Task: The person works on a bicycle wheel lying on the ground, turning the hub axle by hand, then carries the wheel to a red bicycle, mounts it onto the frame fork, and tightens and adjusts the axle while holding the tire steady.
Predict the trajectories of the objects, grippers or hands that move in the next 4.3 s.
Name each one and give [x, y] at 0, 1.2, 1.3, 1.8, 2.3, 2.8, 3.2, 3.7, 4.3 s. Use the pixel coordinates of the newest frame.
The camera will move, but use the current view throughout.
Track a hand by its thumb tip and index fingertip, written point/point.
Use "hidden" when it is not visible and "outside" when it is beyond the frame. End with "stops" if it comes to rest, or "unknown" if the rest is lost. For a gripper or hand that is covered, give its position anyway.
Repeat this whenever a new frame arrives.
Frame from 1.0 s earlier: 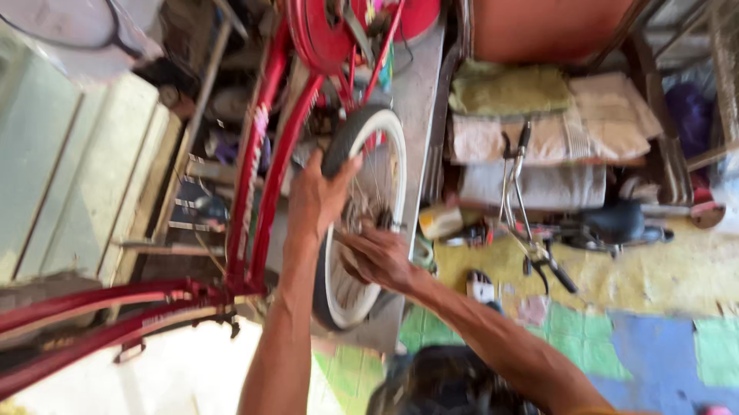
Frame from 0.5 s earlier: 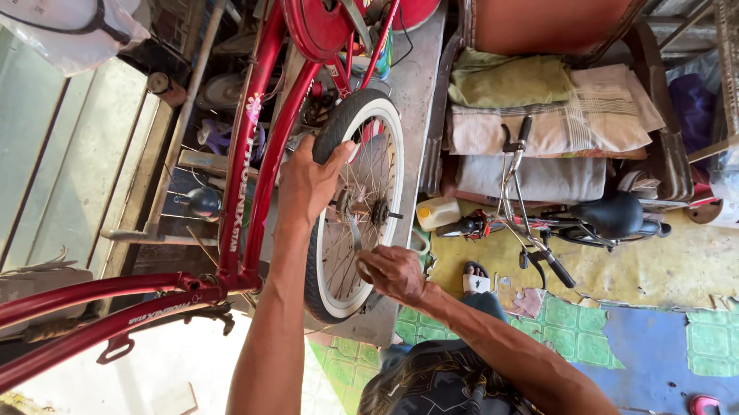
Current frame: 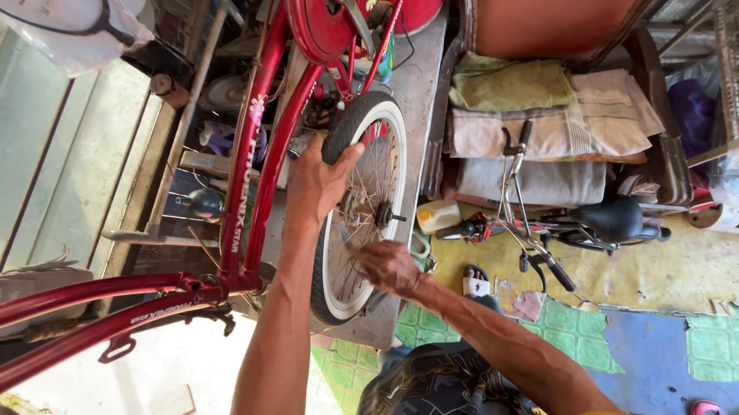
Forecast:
small wire brush: [354, 251] [336, 281] [346, 254] [343, 279] [344, 270] [352, 246] [366, 233] [369, 225] [371, 241]
right hand: [357, 261]/[342, 260] [349, 281]/[342, 273] [354, 277]/[340, 263] [351, 277]/[340, 267] [356, 274]/[343, 270] [357, 262]/[344, 251] [378, 246]/[360, 232] [380, 249]/[365, 226] [379, 245]/[373, 244]

